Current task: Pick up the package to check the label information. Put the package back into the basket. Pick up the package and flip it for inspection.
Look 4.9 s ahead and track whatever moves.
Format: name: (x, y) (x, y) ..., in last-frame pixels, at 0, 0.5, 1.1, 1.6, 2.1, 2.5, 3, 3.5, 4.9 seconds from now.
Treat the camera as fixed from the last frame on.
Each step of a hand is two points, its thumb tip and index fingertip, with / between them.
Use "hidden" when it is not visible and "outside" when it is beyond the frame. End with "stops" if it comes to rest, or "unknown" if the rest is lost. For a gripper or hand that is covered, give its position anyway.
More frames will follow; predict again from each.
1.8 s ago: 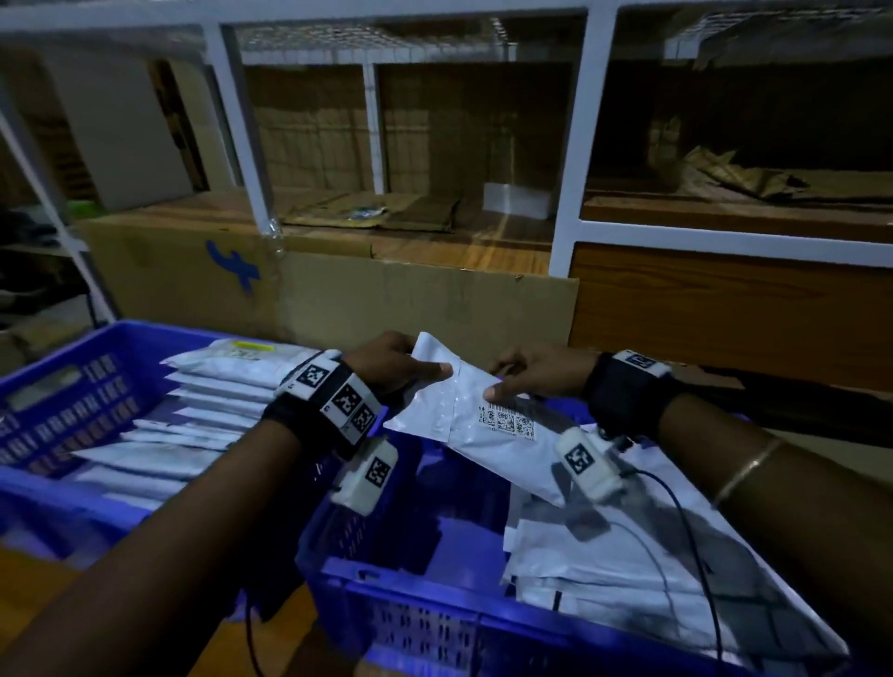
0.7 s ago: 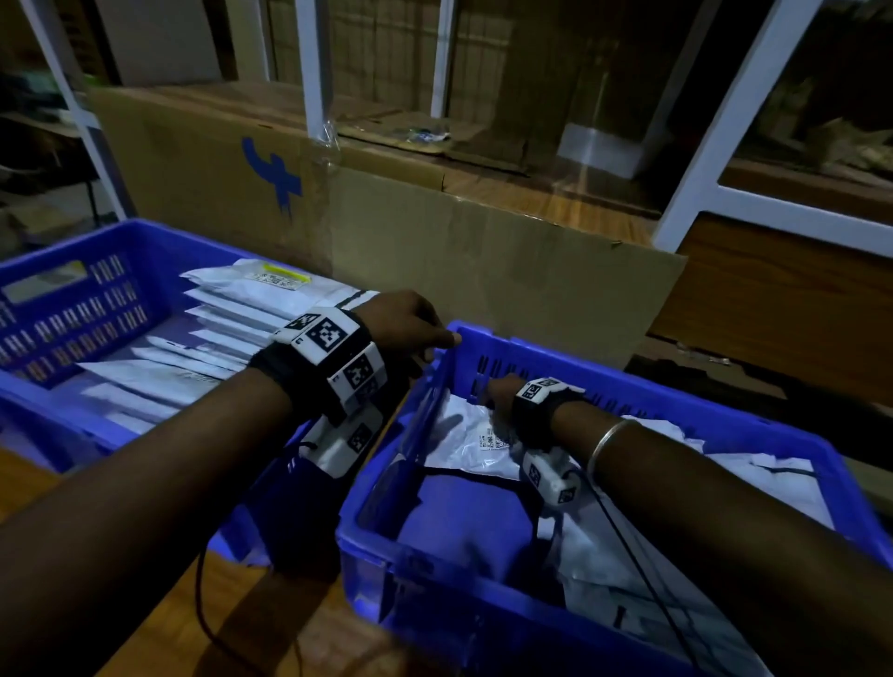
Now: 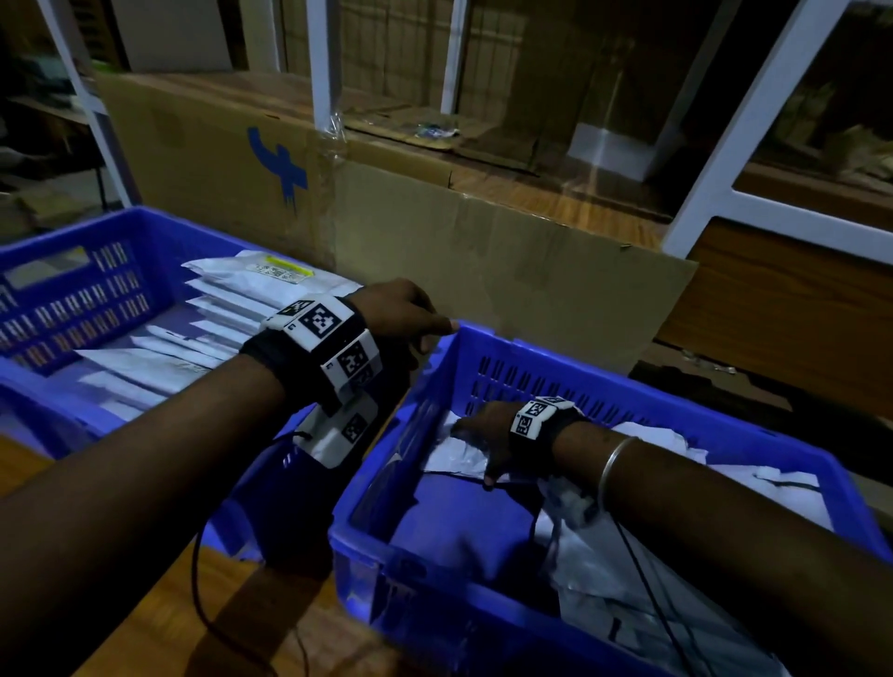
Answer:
white mailer with barcode label: (467, 451) (516, 448) stops
white mailer with yellow label and black stripe: (652, 482) (652, 482) (652, 482) (652, 482) (652, 482) (660, 474) (759, 459) (776, 435) (698, 486)
left hand: (455, 319)/(431, 338) (495, 327)/(471, 346) (612, 391)/(580, 401) (630, 414)/(595, 418) (635, 406)/(603, 414) (633, 419)/(600, 427) (649, 444)/(627, 457) (661, 471)/(642, 474) (670, 442)/(701, 406)
right hand: (486, 486)/(462, 433) (501, 438)/(501, 405) (687, 515)/(677, 488) (691, 492)/(694, 482) (662, 450)/(686, 437) (675, 458)/(703, 453) (770, 422)/(814, 425) (835, 368)/(832, 356) (750, 402)/(735, 407)

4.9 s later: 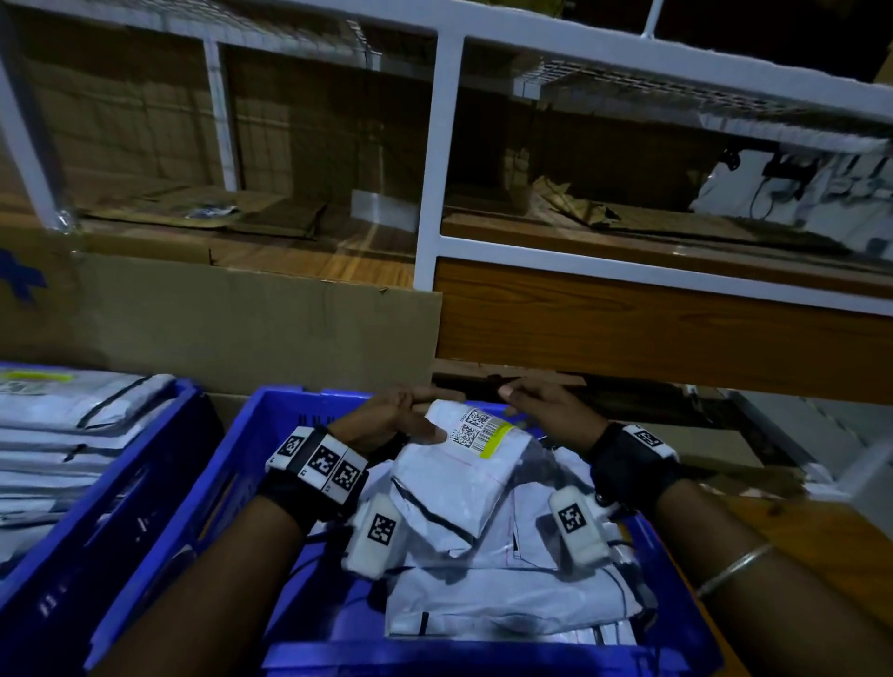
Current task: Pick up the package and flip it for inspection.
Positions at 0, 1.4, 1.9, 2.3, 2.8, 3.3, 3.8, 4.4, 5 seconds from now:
white mailer with yellow label and black stripe: (458, 472) (438, 415) (416, 389) (442, 392) (454, 398) (446, 400) (432, 391) (430, 386) (448, 402)
left hand: (440, 442)/(465, 405) (422, 399)/(432, 379) (396, 373)/(393, 358) (393, 377)/(382, 358) (398, 384)/(403, 379) (376, 368)/(381, 365) (366, 349)/(354, 379) (354, 355)/(352, 375) (363, 355)/(376, 378)
right hand: (502, 391)/(498, 398) (447, 357)/(455, 322) (454, 421)/(445, 397) (483, 402)/(484, 389) (510, 371)/(523, 358) (528, 361)/(519, 372) (520, 379)/(524, 365) (514, 412)/(523, 351) (517, 374)/(511, 377)

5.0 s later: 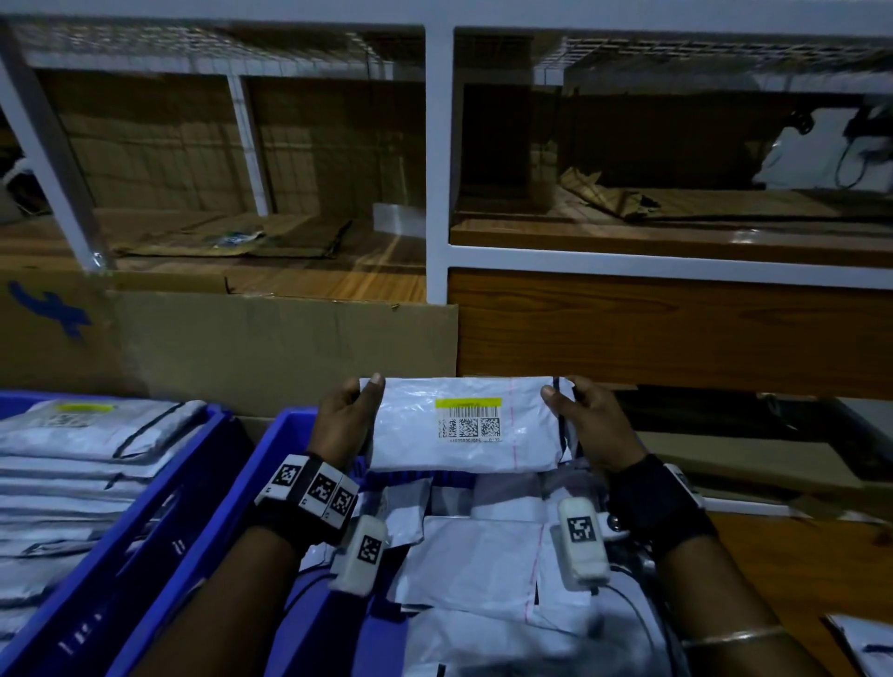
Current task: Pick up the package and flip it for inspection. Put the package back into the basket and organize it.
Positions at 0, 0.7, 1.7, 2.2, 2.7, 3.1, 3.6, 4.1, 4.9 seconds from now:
white mailer with yellow label and black stripe: (469, 423) (452, 445) (391, 507) (380, 509) (365, 518) (364, 519) (371, 517) (394, 511) (394, 511)
white mailer with yellow label: (481, 567) (481, 567) (481, 567) (481, 567) (481, 567) (481, 567) (481, 567) (481, 567) (501, 559)
left hand: (378, 375)/(392, 399) (369, 394)/(362, 405) (358, 385)/(353, 395) (360, 401)/(352, 410) (346, 396)/(339, 410) (352, 399)/(345, 413) (372, 409)/(362, 425) (409, 439)/(395, 455) (427, 462)/(417, 475)
right hand: (544, 390)/(537, 393) (521, 417)/(520, 408) (437, 465)/(445, 458) (416, 479)/(417, 447) (401, 545)/(381, 502) (397, 546)/(378, 506) (404, 502)/(395, 477) (502, 522)/(515, 501) (519, 522)/(527, 507)

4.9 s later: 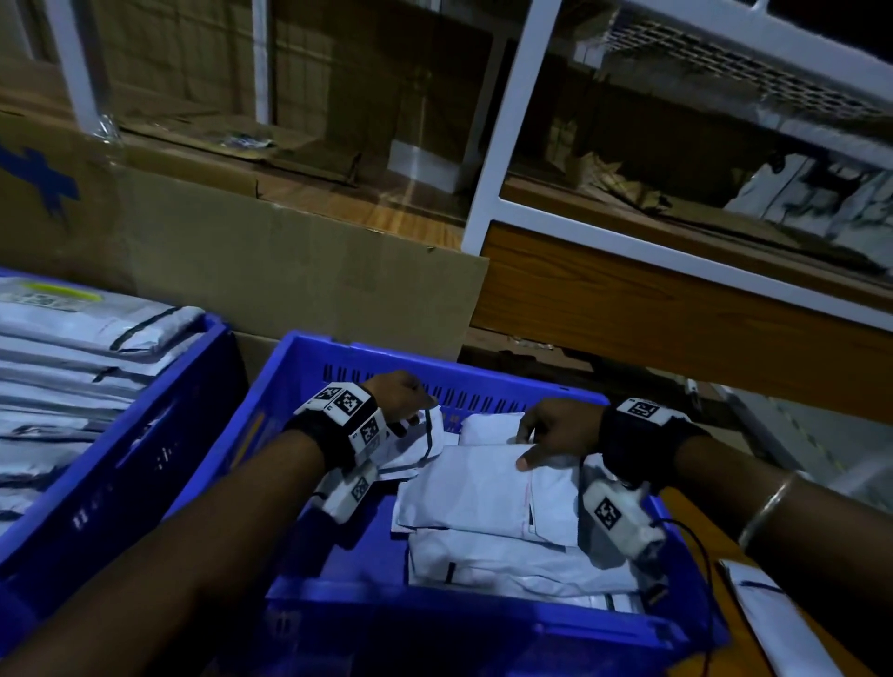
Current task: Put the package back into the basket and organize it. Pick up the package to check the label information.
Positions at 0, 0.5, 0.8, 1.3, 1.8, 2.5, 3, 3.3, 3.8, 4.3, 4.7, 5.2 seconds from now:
white mailer with yellow label: (488, 493) (549, 439) (535, 405) (490, 388) (466, 379) (470, 373) (467, 358) (476, 354) (489, 392) (501, 372) (489, 360) (474, 367)
left hand: (436, 400)/(425, 411) (455, 386)/(445, 403) (461, 363)/(444, 388) (440, 356)/(426, 352) (416, 357)/(412, 352) (421, 353)/(423, 346) (420, 345)/(418, 335) (421, 347)/(419, 335) (417, 352)/(412, 380) (441, 398)/(439, 414) (424, 372)/(418, 366) (407, 362)/(410, 355)
right hand: (516, 461)/(520, 450) (581, 389)/(576, 388) (585, 367)/(577, 367) (534, 363)/(538, 357) (517, 356)/(515, 351) (521, 350)/(517, 343) (521, 359)/(522, 341) (515, 369)/(523, 344) (527, 365)/(547, 356) (565, 347)/(561, 344) (538, 360)/(548, 347) (523, 359)/(539, 347)

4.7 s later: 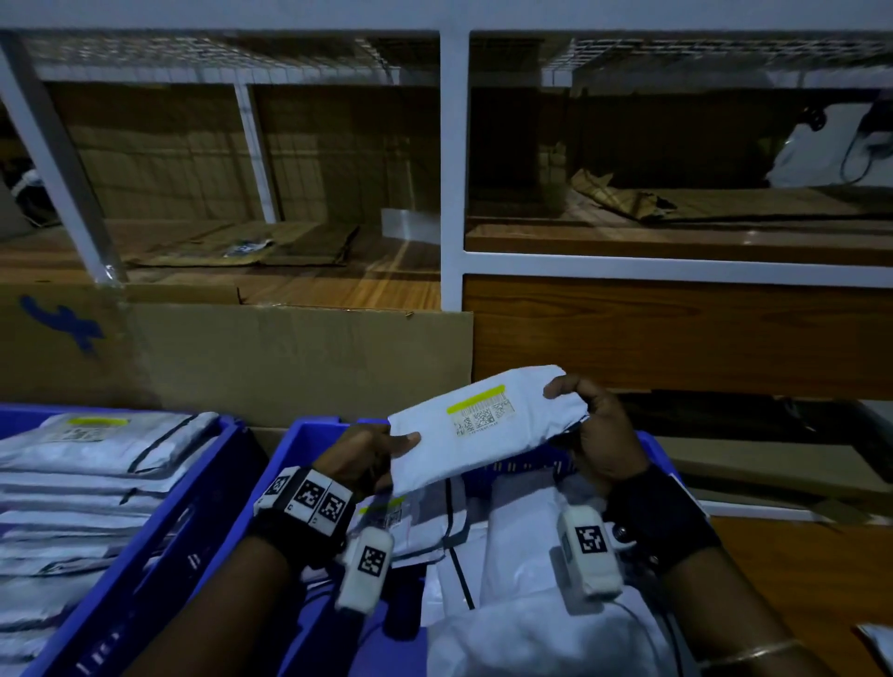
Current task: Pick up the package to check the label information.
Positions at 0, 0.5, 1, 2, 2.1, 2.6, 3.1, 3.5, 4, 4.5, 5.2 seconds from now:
white mailer with yellow label: (483, 426) (472, 434) (472, 447) (446, 477) (441, 480) (407, 501) (396, 522) (385, 527) (382, 533) (376, 536) (402, 537)
left hand: (424, 445)/(426, 435) (407, 436)/(412, 426) (396, 413)/(396, 437) (402, 449)/(382, 429) (401, 446)/(379, 425) (397, 449)/(377, 429) (401, 450)/(382, 434) (391, 446)/(373, 434) (387, 449)/(375, 436) (388, 449)/(376, 436) (412, 457)/(397, 448)
right hand: (544, 414)/(547, 399) (533, 411)/(547, 395) (524, 422)/(534, 393) (507, 449)/(501, 435) (502, 446)/(498, 434) (444, 455)/(446, 445) (433, 482)/(442, 468) (438, 484)/(454, 463) (417, 536)/(411, 502) (412, 536)/(407, 510) (450, 469)/(438, 473)

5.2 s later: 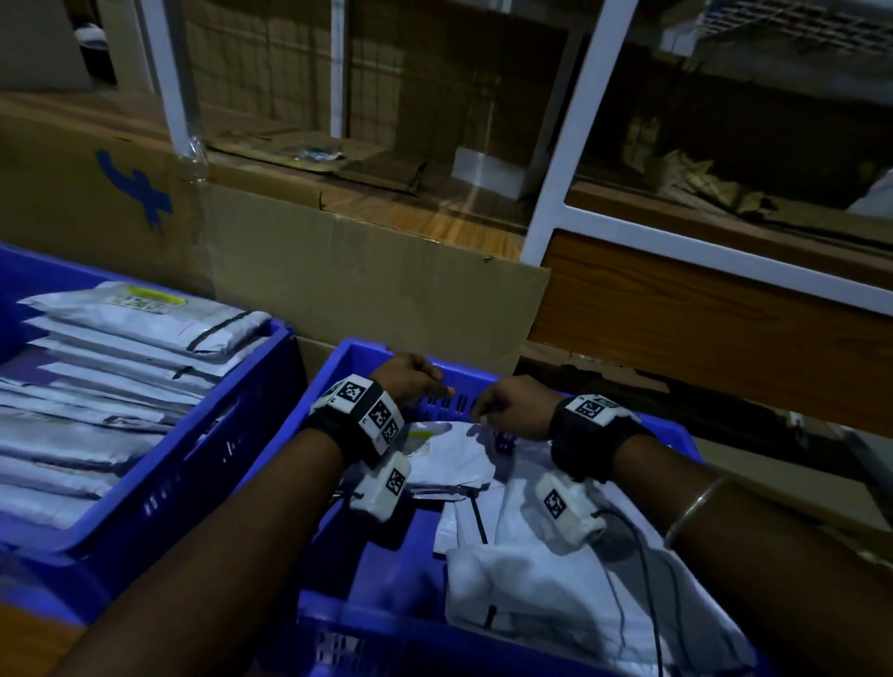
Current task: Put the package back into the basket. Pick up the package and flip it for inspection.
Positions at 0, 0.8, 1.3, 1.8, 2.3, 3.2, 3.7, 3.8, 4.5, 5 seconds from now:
white mailer with barcode and black stripe: (551, 593) (566, 596) (568, 596) (579, 573) (591, 444) (504, 417) (518, 441) (520, 441) (520, 465) (523, 420)
left hand: (456, 398)/(442, 386) (487, 422)/(481, 429) (485, 414)/(479, 424) (483, 410)/(473, 421) (482, 366)/(476, 423) (500, 352)/(509, 398) (471, 400)/(479, 401) (467, 406)/(481, 403) (462, 430)/(478, 410) (452, 392)/(463, 361)
right hand: (490, 416)/(474, 418) (553, 571)/(551, 537) (558, 583)/(563, 546) (588, 585)/(582, 566) (576, 438)/(572, 416) (530, 430)/(513, 415) (540, 462)/(526, 431) (548, 463)/(536, 428) (561, 472)/(570, 451) (595, 425)/(604, 432)

